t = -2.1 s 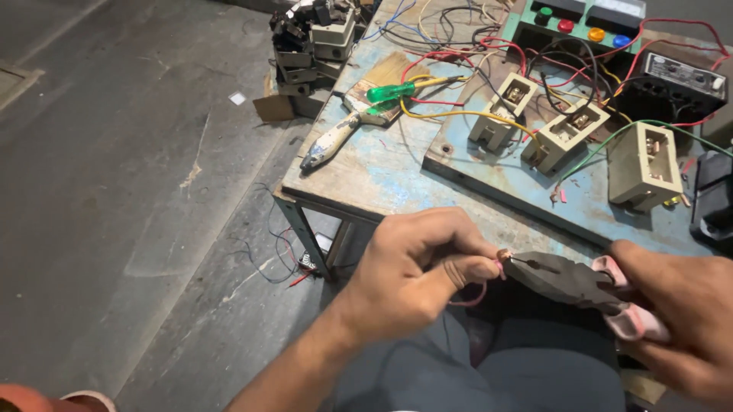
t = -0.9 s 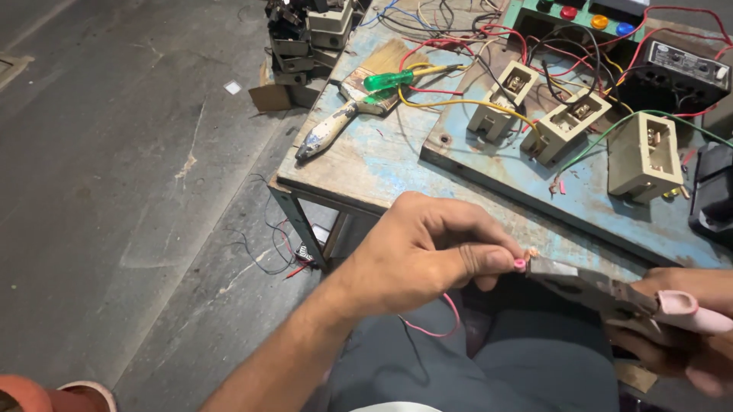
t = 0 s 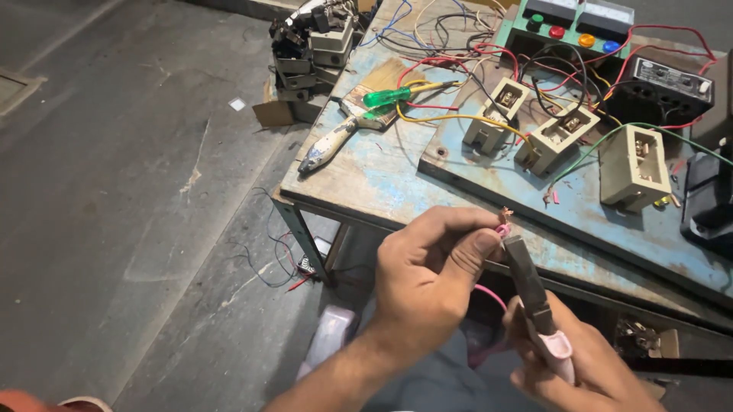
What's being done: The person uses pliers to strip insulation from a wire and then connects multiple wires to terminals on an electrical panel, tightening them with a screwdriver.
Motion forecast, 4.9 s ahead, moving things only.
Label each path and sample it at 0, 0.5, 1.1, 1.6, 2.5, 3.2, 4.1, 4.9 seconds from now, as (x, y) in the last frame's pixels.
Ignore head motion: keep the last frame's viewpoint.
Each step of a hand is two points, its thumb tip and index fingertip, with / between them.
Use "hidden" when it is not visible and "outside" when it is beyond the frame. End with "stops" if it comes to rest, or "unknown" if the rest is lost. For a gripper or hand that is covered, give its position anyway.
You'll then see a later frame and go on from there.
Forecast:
pliers with pink handles: (547, 332) (549, 315) (550, 309) (554, 303) (695, 227) (693, 247) (674, 244) (645, 249)
pink wire: (495, 298) (503, 284) (510, 273) (494, 273) (526, 292) (531, 328) (509, 286) (464, 287)
left hand: (492, 237)/(495, 223) (496, 231)/(497, 214) (495, 223)/(497, 211) (501, 223)/(501, 209) (528, 236)/(528, 229) (571, 270)/(556, 248) (525, 217)/(522, 217) (564, 233)/(526, 227)
right hand: (530, 385)/(510, 320) (530, 368)/(516, 305) (528, 360)/(524, 304) (534, 347)/(555, 316) (604, 249)/(622, 226) (578, 258)/(612, 240) (551, 248)/(591, 235) (535, 259)/(571, 238)

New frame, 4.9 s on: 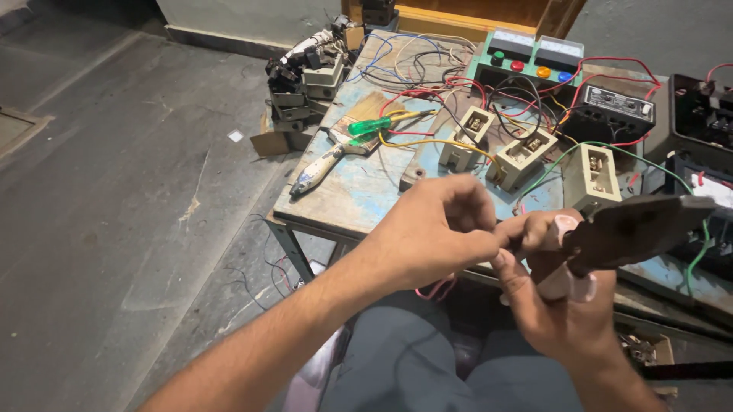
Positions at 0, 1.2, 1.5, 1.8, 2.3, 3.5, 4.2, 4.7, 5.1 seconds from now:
pliers with pink handles: (590, 246) (587, 250) (588, 239) (572, 230) (570, 225) (571, 219) (512, 285) (509, 281) (517, 279)
pink wire: (439, 288) (488, 244) (462, 282) (440, 279) (435, 265) (441, 260) (483, 207) (480, 209) (442, 236)
left hand: (515, 234)/(488, 232) (490, 232)/(480, 234) (476, 221)/(484, 227) (475, 235)/(478, 210) (432, 197)/(429, 195) (429, 203)/(433, 203) (471, 221)/(471, 213) (471, 223)/(474, 212) (474, 229)/(457, 209)
right hand: (501, 261)/(528, 240) (498, 248)/(529, 235) (500, 242)/(531, 228) (499, 241)/(524, 228) (502, 248)/(525, 231) (499, 228)/(528, 217) (503, 332)/(485, 283) (496, 327)/(484, 284) (498, 320)/(514, 297)

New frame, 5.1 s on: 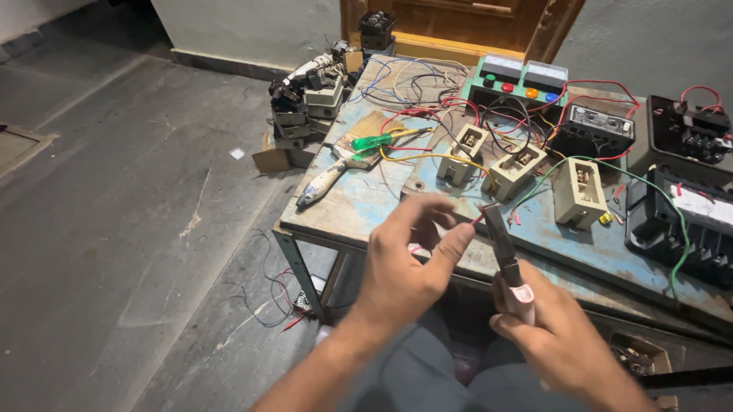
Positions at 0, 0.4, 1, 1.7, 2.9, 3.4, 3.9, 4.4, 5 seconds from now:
pliers with pink handles: (513, 283) (523, 277) (494, 287) (483, 319) (496, 290) (504, 286) (504, 287) (543, 315) (491, 318)
pink wire: (441, 238) (470, 267) (518, 230) (495, 238) (450, 271) (478, 234) (380, 230) (453, 280) (447, 291)
left hand: (469, 230)/(454, 213) (473, 205)/(452, 259) (451, 203)/(462, 238) (439, 223)/(440, 271) (456, 227)/(459, 226) (463, 250)/(467, 252) (471, 261)/(468, 256) (442, 226)/(454, 221) (467, 234)/(477, 233)
right hand: (496, 322)/(511, 301) (516, 297)/(532, 264) (474, 328)/(482, 290) (514, 382)/(468, 353) (496, 346)/(472, 315) (517, 350)/(465, 305) (491, 333)/(474, 283) (518, 348)/(495, 320) (500, 353)/(445, 328)

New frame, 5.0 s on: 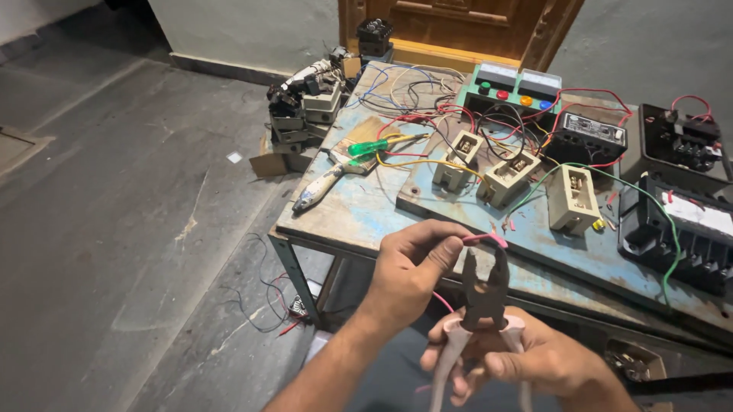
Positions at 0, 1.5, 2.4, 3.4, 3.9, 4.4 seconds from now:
pliers with pink handles: (484, 326) (459, 234) (463, 219) (437, 244) stops
pink wire: (440, 299) (422, 279) (404, 272) (388, 274) (394, 265) (431, 190)
left hand: (460, 242)/(470, 240) (403, 181)/(406, 182) (372, 170)/(381, 183) (385, 175)/(395, 185) (429, 194)/(434, 194) (413, 190)/(415, 182)
right hand: (493, 361)/(439, 336) (482, 233)/(464, 263) (473, 252)/(446, 236) (442, 209)/(451, 197) (469, 211)/(470, 205) (474, 209)/(484, 175)

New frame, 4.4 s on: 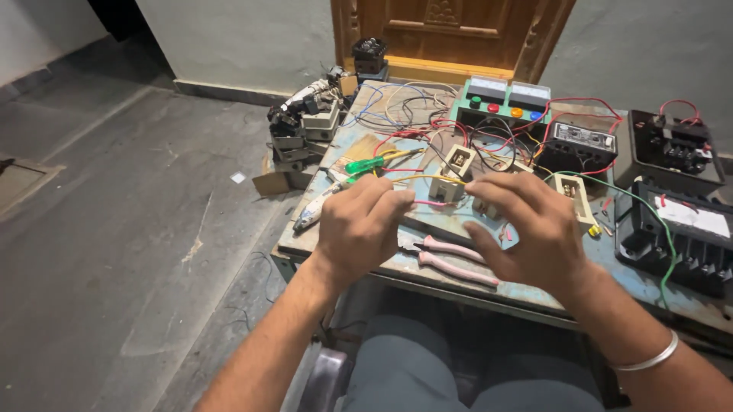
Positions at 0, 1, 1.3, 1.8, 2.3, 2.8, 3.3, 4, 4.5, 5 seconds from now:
pink wire: (424, 204) (418, 273) (352, 198) (357, 195) (353, 192) (346, 196) (345, 199) (344, 201) (316, 198) (311, 196)
left hand: (406, 205)/(408, 198) (448, 238)/(448, 251) (422, 250)/(430, 236) (417, 250)/(427, 232) (411, 246)/(421, 227) (405, 237)/(416, 220) (409, 234)/(419, 224) (410, 236)/(419, 223) (383, 212)/(378, 205) (387, 210)/(382, 203)
right hand: (467, 220)/(473, 187) (462, 244)/(461, 229) (465, 244)/(460, 250) (459, 238)/(464, 239) (458, 262)/(466, 253) (460, 239)/(455, 250) (453, 231)/(440, 249) (458, 232)/(443, 254) (446, 285)/(458, 252) (446, 269)/(463, 251)

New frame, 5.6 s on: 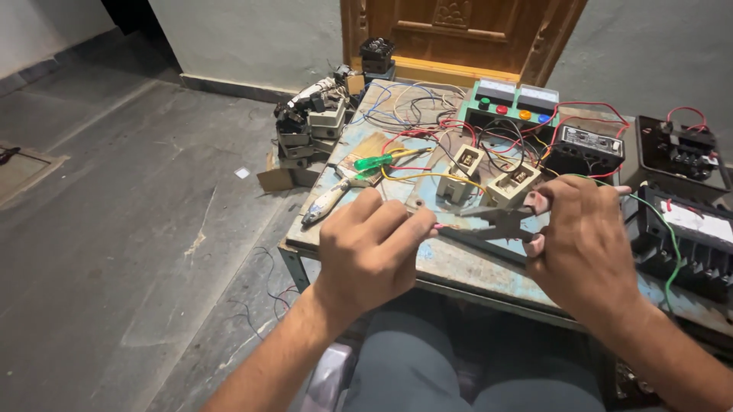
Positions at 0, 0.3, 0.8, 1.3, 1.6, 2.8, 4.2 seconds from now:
pliers with pink handles: (529, 224) (530, 233) (529, 248) (539, 317) (527, 257) (540, 276) (517, 285)
pink wire: (438, 227) (442, 232) (354, 195) (344, 202) (340, 192) (360, 196) (376, 185)
left hand: (424, 228)/(429, 217) (430, 233)/(433, 222) (422, 241)/(439, 226) (422, 235)/(445, 224) (412, 222)/(435, 208) (429, 241)/(453, 226) (439, 236)/(455, 222)
right hand: (542, 234)/(543, 186) (544, 240)/(550, 193) (531, 256)/(530, 230) (568, 340)/(538, 374) (508, 277)/(505, 242) (515, 319)/(522, 308) (496, 313)/(496, 301)

